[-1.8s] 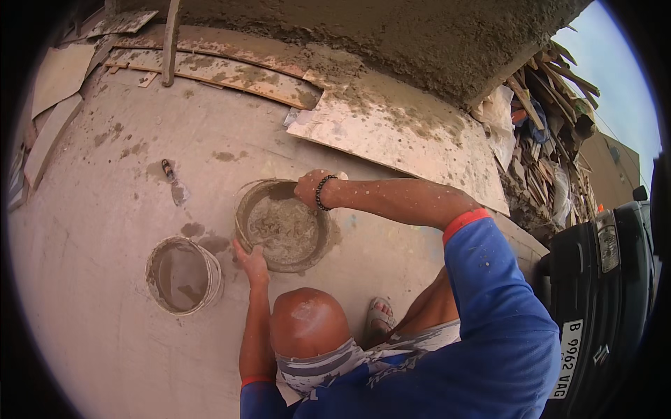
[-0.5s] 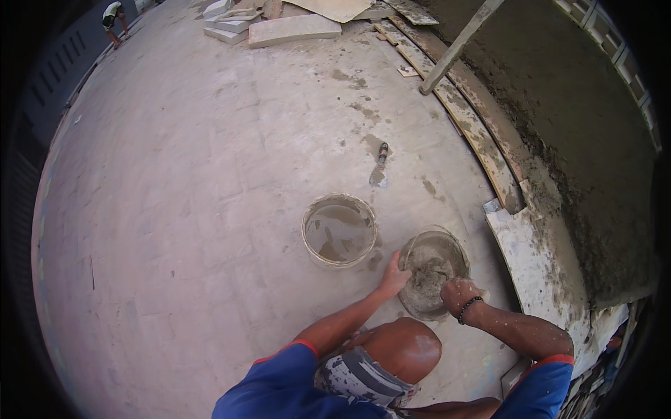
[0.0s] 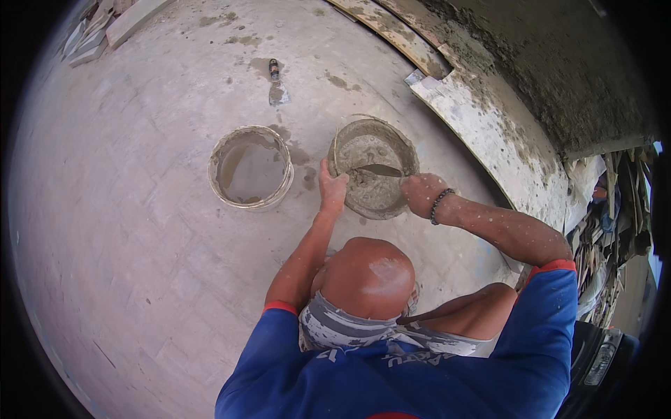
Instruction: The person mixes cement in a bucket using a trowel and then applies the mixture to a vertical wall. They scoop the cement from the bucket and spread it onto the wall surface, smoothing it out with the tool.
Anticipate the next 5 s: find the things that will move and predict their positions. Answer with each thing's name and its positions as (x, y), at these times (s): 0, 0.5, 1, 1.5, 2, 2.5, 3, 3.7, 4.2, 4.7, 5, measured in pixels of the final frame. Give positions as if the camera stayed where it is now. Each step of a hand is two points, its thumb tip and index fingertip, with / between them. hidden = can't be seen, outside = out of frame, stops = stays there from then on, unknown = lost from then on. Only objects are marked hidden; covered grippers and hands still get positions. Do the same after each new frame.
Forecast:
wooden-handled cement trowel: (392, 173) (379, 158) (409, 174) (404, 206) (387, 210) (411, 180) (397, 169) (404, 139) (415, 194) (389, 194) (411, 182)
left hand: (346, 178)/(338, 156) (350, 177)/(343, 157) (357, 190)/(346, 170) (366, 200)/(351, 177) (359, 193)/(347, 173) (360, 187)/(349, 168) (358, 186)/(346, 168) (359, 186)/(348, 166) (364, 191)/(349, 169) stops
right hand: (412, 196)/(413, 196) (394, 174)/(396, 174) (415, 181)/(419, 181) (401, 207)/(407, 216) (381, 201)/(386, 211) (414, 180)/(419, 188) (417, 193)/(417, 193) (423, 155)/(425, 153) (416, 195)/(421, 202) (390, 188)/(389, 199) (417, 187)/(420, 192)

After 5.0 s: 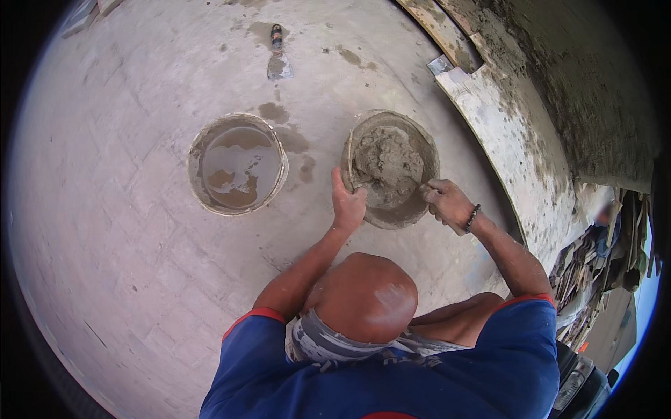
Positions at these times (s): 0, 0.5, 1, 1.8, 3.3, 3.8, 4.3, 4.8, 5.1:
wooden-handled cement trowel: (419, 186) (395, 180) (408, 136) (401, 140) (409, 169) (421, 138) (419, 194) (410, 195) (417, 168)
right hand: (426, 195)/(428, 199) (415, 211)/(414, 201) (424, 162)/(426, 162) (419, 163)/(421, 164) (421, 198)/(420, 191) (442, 163)/(443, 161) (421, 198)/(426, 201) (410, 201)/(411, 207) (426, 194)/(429, 190)

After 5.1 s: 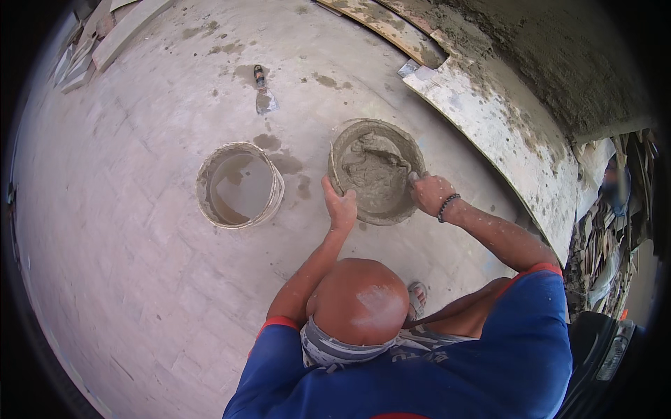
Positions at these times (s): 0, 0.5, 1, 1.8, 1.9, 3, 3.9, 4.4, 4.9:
wooden-handled cement trowel: (402, 167) (396, 159) (390, 173) (404, 153) (391, 155) (382, 163) (398, 150) (394, 188) (391, 154)
left hand: (350, 192)/(337, 173) (344, 192)/(330, 174) (344, 192)/(327, 173) (340, 192)/(318, 172) (346, 192)/(325, 170) (344, 196)/(329, 175) stops
right hand: (415, 188)/(418, 184) (428, 177)/(433, 175) (409, 183)/(409, 176) (414, 173)/(416, 166) (398, 180)/(402, 176) (399, 183)/(401, 178) (421, 175)/(426, 169) (415, 206)/(417, 201) (407, 178)/(409, 176)

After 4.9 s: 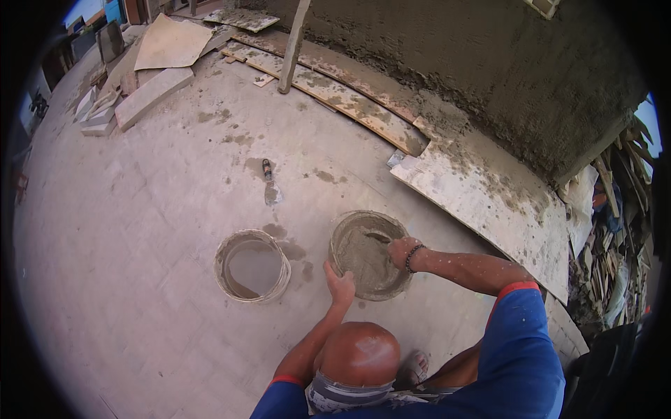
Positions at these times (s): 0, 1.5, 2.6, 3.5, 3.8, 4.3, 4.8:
wooden-handled cement trowel: (382, 239) (382, 223) (376, 255) (384, 258) (382, 230) (393, 225) (373, 275)
left hand: (348, 273)/(330, 257) (351, 276)/(337, 269) (349, 271)/(346, 266) (354, 263)/(347, 255) (347, 269)/(339, 270) (347, 263)/(343, 262) (345, 274)/(341, 273)
right hand: (397, 258)/(399, 256) (408, 235)/(407, 234) (393, 272)/(398, 269) (401, 268)/(405, 264) (397, 248)/(398, 247) (407, 245)/(407, 242) (369, 277)/(377, 283)

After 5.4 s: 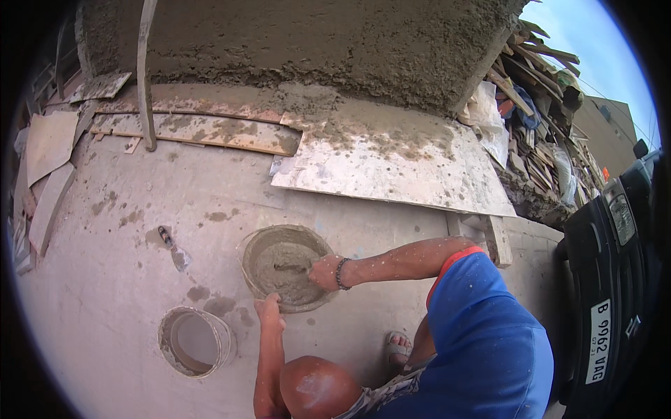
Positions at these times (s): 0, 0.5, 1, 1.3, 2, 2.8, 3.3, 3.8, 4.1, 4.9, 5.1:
bucket of cement mortar: (289, 268) (286, 270) (309, 270) (519, 134) (563, 79) (526, 57) (517, 54) (500, 76) (498, 102) (521, 62) (518, 65)
wooden-handled cement trowel: (298, 269) (300, 229) (341, 216) (504, 95) (578, 96) (548, 87) (532, 75) (539, 54) (484, 33) (536, 89) (532, 82)
left hand: (275, 297)/(268, 294) (273, 300)/(264, 298) (278, 314)/(261, 303) (569, 181)/(501, 153) (561, 70)/(545, 67) (532, 56)/(514, 52) (524, 56)/(504, 50) (519, 82)/(495, 75) (518, 109)/(494, 100) (532, 68)/(510, 59) (530, 71)/(508, 62)
right hand: (324, 281)/(325, 278) (317, 248)/(322, 240) (361, 237)/(365, 245) (542, 125)/(532, 133) (598, 114)/(595, 118) (556, 88)/(549, 92) (546, 79)/(541, 81) (552, 58)/(539, 55) (494, 35)/(491, 39) (544, 91)/(533, 88) (543, 85)/(534, 82)

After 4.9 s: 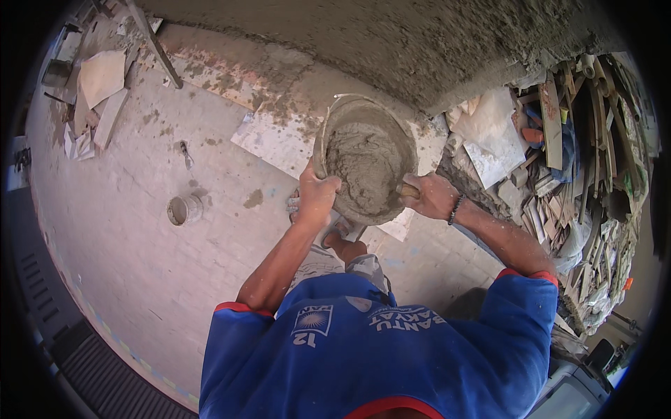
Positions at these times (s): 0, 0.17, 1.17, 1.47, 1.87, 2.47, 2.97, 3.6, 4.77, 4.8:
bucket of cement mortar: (365, 159) (357, 161) (312, 162) (334, 141) (328, 137) (290, 151) (298, 161) (304, 136) (288, 156) (291, 154)
wooden-handled cement trowel: (396, 189) (397, 179) (416, 52) (371, 118) (365, 159) (340, 134) (361, 83) (343, 156) (366, 40) (358, 60)
left hand: (338, 183)/(335, 154) (329, 185)/(325, 158) (293, 187)/(289, 164) (312, 165)/(307, 141) (307, 159)/(304, 136) (276, 176)/(271, 162) (286, 182)/(281, 165) (290, 159)/(283, 137) (276, 180)/(269, 162) (278, 178)/(270, 160)
right hand: (407, 199)/(407, 183) (413, 193)/(415, 177) (455, 78)/(452, 62) (405, 136)/(393, 122) (374, 170)/(373, 157) (358, 134)/(356, 123) (388, 95)/(387, 81) (352, 161)/(349, 150) (400, 51)/(395, 39) (395, 67)/(389, 54)

